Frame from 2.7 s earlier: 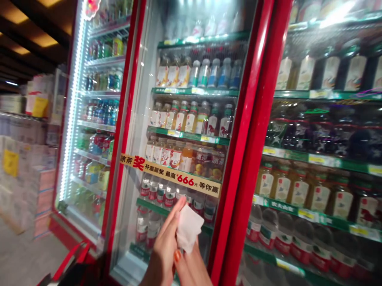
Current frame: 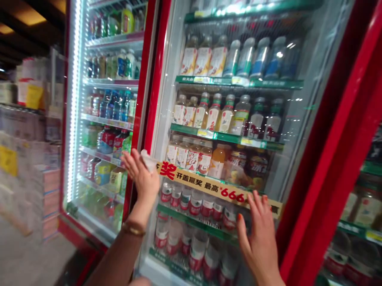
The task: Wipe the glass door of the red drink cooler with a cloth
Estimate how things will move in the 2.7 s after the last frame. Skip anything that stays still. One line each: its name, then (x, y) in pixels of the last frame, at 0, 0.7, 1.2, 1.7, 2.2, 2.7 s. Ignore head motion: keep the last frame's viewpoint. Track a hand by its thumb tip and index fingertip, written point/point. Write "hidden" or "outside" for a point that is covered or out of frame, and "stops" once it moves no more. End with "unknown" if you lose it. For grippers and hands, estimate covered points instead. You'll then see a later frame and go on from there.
white cloth: (147, 161) (179, 161) (174, 154) (168, 147) (160, 155) (160, 155)
left hand: (158, 167)/(137, 154) (181, 166)/(178, 149) unknown
right hand: (237, 222)/(245, 202) (243, 214)/(245, 199) (243, 218)/(245, 200) (245, 218)/(246, 201) (286, 216)/(313, 211) (286, 222)/(283, 205)

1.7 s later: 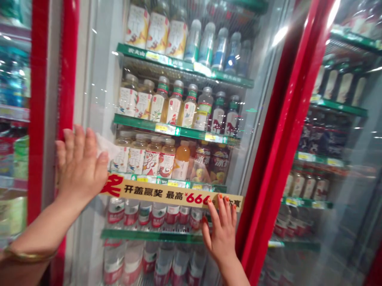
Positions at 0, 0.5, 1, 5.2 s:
white cloth: (104, 148) (89, 161) (89, 162) hidden
left hand: (107, 157)/(88, 131) (92, 165)/(76, 144) (89, 166)/(77, 144) unknown
right hand: (208, 219)/(209, 202) (242, 208)/(266, 204) (242, 213)/(240, 198) unknown

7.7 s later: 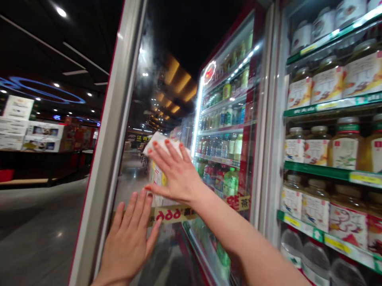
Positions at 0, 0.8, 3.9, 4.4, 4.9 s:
white cloth: (164, 147) (202, 112) outside outside (231, 277)
red-framed glass cooler door with yellow banner: (197, 163) (197, 161) (189, 159) stops
left hand: (163, 223)/(153, 196) (160, 219)/(151, 194) (154, 214)/(151, 192) stops
right hand: (159, 175)/(162, 144) (181, 121)/(196, 106) outside/(148, 276) outside/(178, 280) (202, 279)/(212, 251)

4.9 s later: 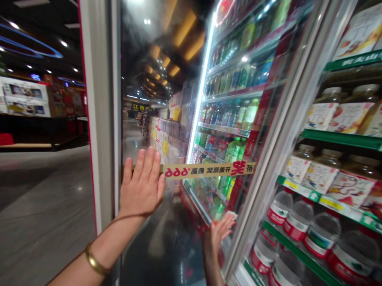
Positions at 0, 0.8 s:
white cloth: (229, 219) (208, 31)
red-framed glass cooler door with yellow banner: (200, 119) (211, 116)
left hand: (163, 176)/(159, 154) (164, 184)/(169, 166)
right hand: (205, 220)/(214, 203) (182, 68)/(182, 43)

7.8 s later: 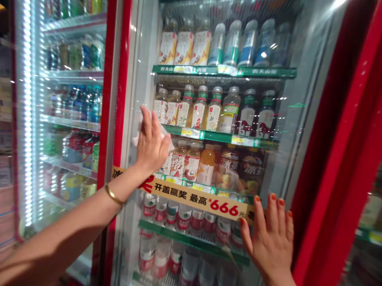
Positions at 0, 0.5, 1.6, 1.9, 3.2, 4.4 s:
white cloth: (159, 138) (185, 137) (183, 215) (123, 195) (145, 215) (184, 228)
left hand: (173, 149)/(163, 124) (202, 153)/(194, 124) (200, 226)/(204, 204) (157, 211)/(145, 193) (148, 214)/(128, 203) (210, 252)/(202, 220)

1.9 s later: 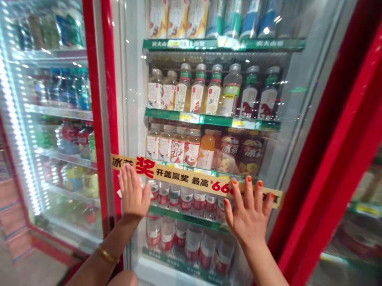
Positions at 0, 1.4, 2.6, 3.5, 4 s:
white cloth: (125, 181) (149, 199) (187, 208) (164, 190) (179, 240)
left hand: (160, 195)/(147, 178) (153, 197)/(131, 188) (213, 226)/(204, 200) (179, 188)/(165, 171) (167, 226)/(178, 208)
right hand: (225, 198)/(235, 181) (228, 200)/(236, 184) (230, 200)/(235, 184) (229, 200)/(237, 184) (222, 226)/(229, 201)

